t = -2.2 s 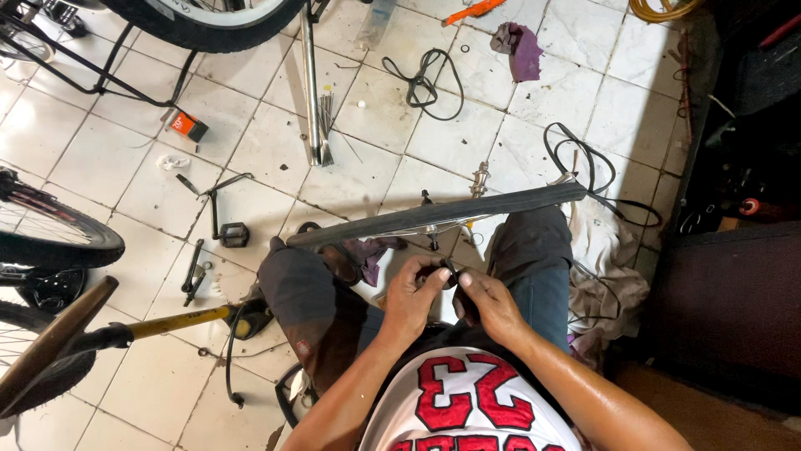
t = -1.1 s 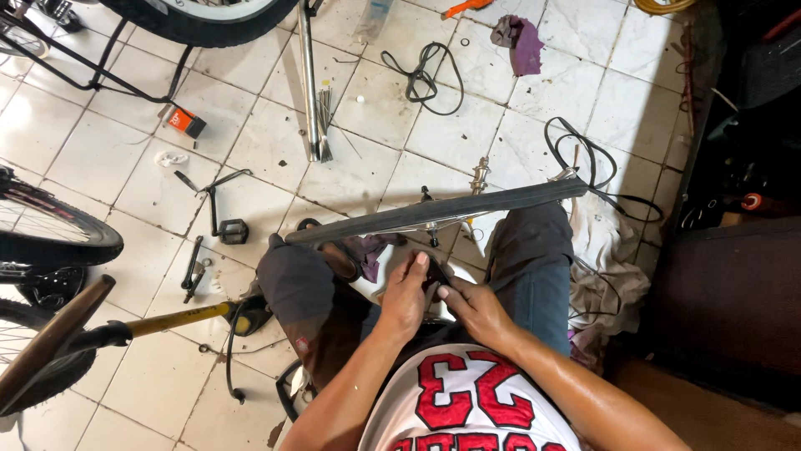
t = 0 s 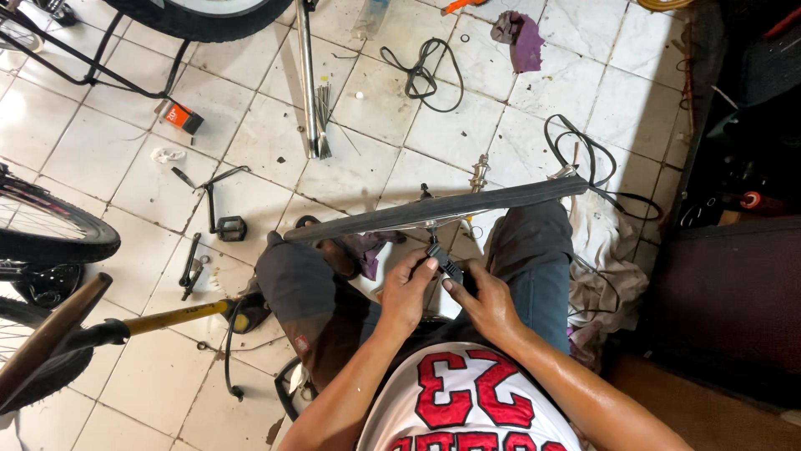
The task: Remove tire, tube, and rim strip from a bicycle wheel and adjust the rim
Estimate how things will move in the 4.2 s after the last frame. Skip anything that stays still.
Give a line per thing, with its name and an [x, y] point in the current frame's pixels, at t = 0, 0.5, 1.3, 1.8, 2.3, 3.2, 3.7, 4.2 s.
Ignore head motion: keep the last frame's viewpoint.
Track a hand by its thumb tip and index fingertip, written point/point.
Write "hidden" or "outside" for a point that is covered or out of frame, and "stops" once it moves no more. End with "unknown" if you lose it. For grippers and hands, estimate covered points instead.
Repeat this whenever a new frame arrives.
bicycle wheel with black tire: [432, 213] [433, 213] [446, 207] [444, 212] [445, 197] [435, 187] [427, 185] [438, 192]
black-handled hand tool: [446, 264] [462, 259] [525, 216] [522, 192] [522, 187] [488, 200] [474, 212] [519, 176]
left hand: [434, 259]/[434, 250] [434, 242]/[432, 225] [487, 198]/[468, 189] [493, 201]/[481, 191] [489, 191]/[475, 167] [434, 180]/[412, 164] [379, 202]/[359, 191] [468, 171]/[441, 176]
right hand: [446, 284]/[457, 274] [460, 269]/[457, 265] [529, 226]/[539, 214] [542, 202]/[555, 197] [520, 205]/[533, 193] [488, 213]/[502, 213] [472, 226]/[480, 217] [516, 186]/[521, 167]

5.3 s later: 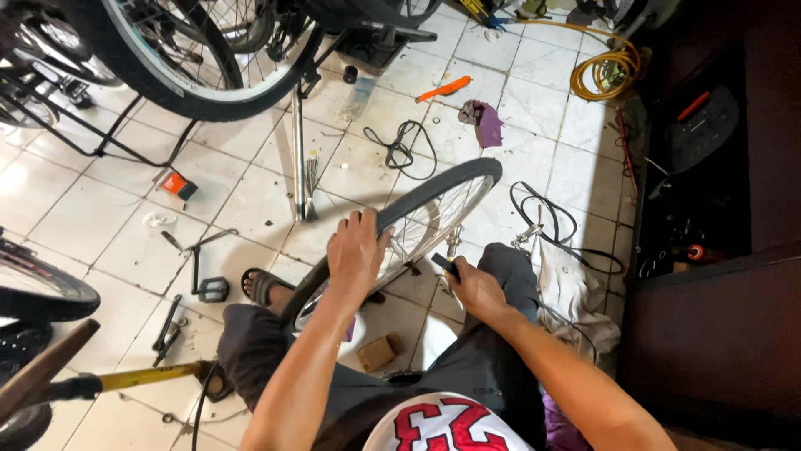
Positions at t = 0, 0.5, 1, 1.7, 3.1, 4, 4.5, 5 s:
black-handled hand tool: [447, 266] [448, 255] [448, 228] [419, 237] [416, 244] [414, 256] [414, 240] [409, 245]
left hand: [394, 237]/[373, 221] [358, 252]/[341, 250] [420, 239]/[399, 245] [394, 244]/[381, 224] [395, 256]/[382, 235] [381, 266]/[363, 263] [390, 260]/[378, 263] [385, 267]/[371, 256]
right hand: [447, 279]/[454, 271] [452, 267]/[453, 255] [454, 235]/[460, 228] [408, 249]/[418, 253] [400, 248]/[413, 244] [420, 269]/[422, 254] [422, 248]/[438, 237] [403, 249]/[407, 243]

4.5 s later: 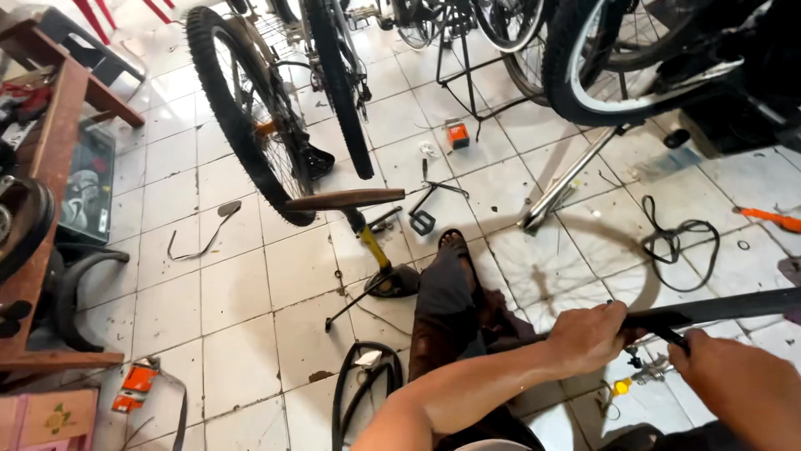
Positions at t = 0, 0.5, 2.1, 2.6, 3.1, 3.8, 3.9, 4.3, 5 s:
bicycle wheel with black tire: [663, 321] [658, 310] [662, 320] [689, 304] [686, 329] [680, 316] [681, 311] [673, 298] [666, 298]
black-handled hand tool: [670, 336] [638, 332] [680, 350] [640, 382] [706, 354] [682, 343] [679, 338] [665, 318] [636, 333]
left hand: [641, 333]/[617, 323] [624, 333]/[615, 311] [652, 347]/[638, 320] [657, 328]/[655, 298] [666, 343]/[650, 332] [652, 341]/[652, 316] [649, 332]/[651, 309] [640, 317]/[630, 294] [626, 327]/[625, 293]
right hand: [675, 350]/[700, 357] [631, 330]/[636, 328] [662, 349]/[676, 342] [620, 374]/[621, 377] [690, 357]/[700, 354] [670, 342]/[691, 329] [666, 330]/[685, 324] [653, 318]/[668, 320] [618, 331]/[630, 330]

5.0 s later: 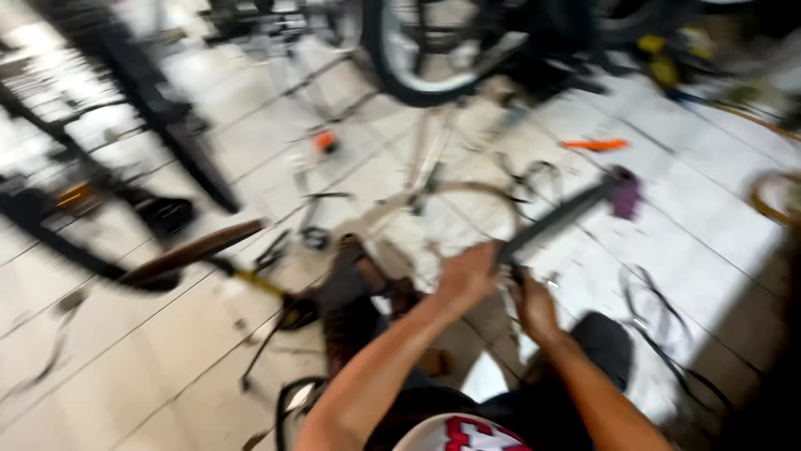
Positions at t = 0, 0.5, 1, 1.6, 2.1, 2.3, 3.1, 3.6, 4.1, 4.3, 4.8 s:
bicycle wheel with black tire: [526, 241] [534, 242] [553, 244] [554, 230] [561, 238] [569, 240] [548, 241] [558, 248] [568, 254] [565, 252] [538, 251]
black-handled hand tool: [517, 276] [514, 329] [547, 283] [512, 276] [539, 278] [541, 277] [529, 313] [558, 290] [551, 291] [539, 297] [543, 331]
left hand: [506, 276]/[497, 247] [477, 292]/[464, 270] [523, 277]/[509, 269] [501, 274]/[498, 246] [516, 277]/[504, 267] [523, 280]/[510, 269] [495, 288]/[482, 260] [524, 283]/[512, 275] [539, 288]/[527, 277] [536, 292]/[520, 275] [490, 270]/[479, 266]
right hand: [504, 280]/[512, 275] [507, 334]/[512, 330] [548, 295]/[553, 281] [505, 282]/[512, 277] [542, 291]/[549, 285] [547, 292]/[555, 285] [521, 317]/[522, 315] [552, 299]/[557, 281] [554, 310]/[562, 298] [531, 305]/[541, 301] [527, 327]/[518, 336]

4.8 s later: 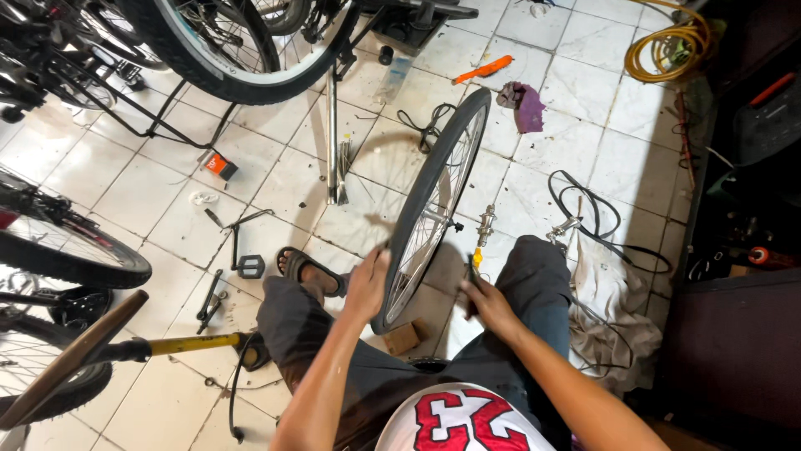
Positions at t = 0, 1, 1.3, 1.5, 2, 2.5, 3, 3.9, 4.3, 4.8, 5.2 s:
bicycle wheel with black tire: [433, 208] [437, 193] [447, 197] [448, 194] [425, 219] [422, 220] [418, 201] [444, 189] [443, 191] [428, 196] [425, 210]
black-handled hand tool: [473, 276] [451, 248] [441, 239] [439, 241] [430, 248] [445, 219] [458, 257] [434, 223] [439, 237] [442, 249] [441, 243]
left hand: [391, 246]/[388, 242] [413, 249]/[401, 245] [425, 249]/[417, 244] [426, 253]/[417, 247] [412, 237]/[398, 239] [401, 233]/[399, 234] [406, 276]/[377, 255] [426, 237]/[417, 222] [427, 244]/[411, 219] [408, 246]/[387, 216] [399, 240]/[389, 226]
right hand: [457, 279]/[455, 290] [442, 256]/[443, 239] [452, 249]/[454, 238] [448, 256]/[453, 244] [414, 258]/[421, 248] [427, 227]/[423, 223] [454, 264]/[455, 260] [453, 233]/[451, 227] [435, 248]/[445, 241] [433, 258]/[435, 258] [443, 252]/[445, 233]

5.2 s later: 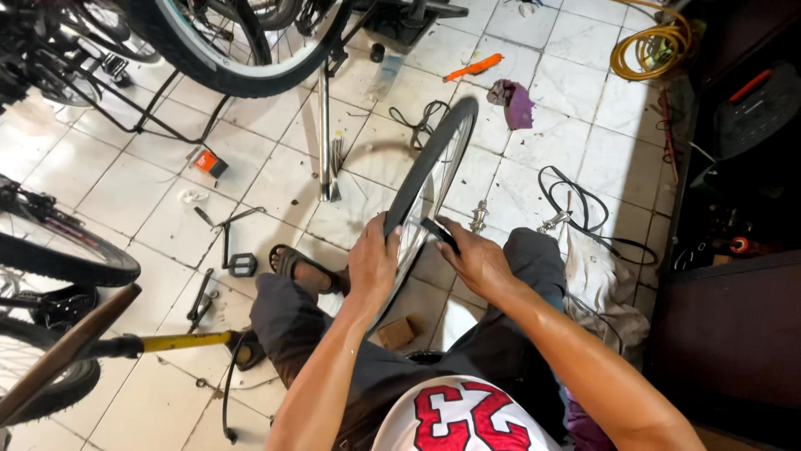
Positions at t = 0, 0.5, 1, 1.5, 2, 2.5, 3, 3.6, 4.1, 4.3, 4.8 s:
bicycle wheel with black tire: [423, 200] [442, 186] [433, 189] [442, 182] [445, 188] [441, 188] [428, 207] [429, 209] [422, 202] stops
black-handled hand tool: [439, 233] [434, 213] [422, 221] [461, 247] [447, 220] [446, 230] [446, 242] [433, 263] [429, 269] [426, 272] [432, 252]
left hand: [397, 229]/[387, 217] [425, 223]/[417, 214] [414, 228]/[402, 199] [411, 242]/[392, 222] [424, 225]/[410, 219] [425, 223]/[411, 213] [410, 208]/[406, 213] [403, 213]/[407, 216] [390, 211]/[397, 215] [392, 209]/[398, 214] [400, 209]/[407, 218]
right hand: [441, 242]/[442, 223] [454, 223]/[455, 219] [417, 233]/[421, 227] [457, 254]/[455, 255] [454, 232]/[454, 213] [441, 240]/[451, 231] [436, 250]/[442, 247] [423, 253]/[412, 262] [409, 237]/[405, 248] [416, 236]/[404, 247] [419, 235]/[410, 251]

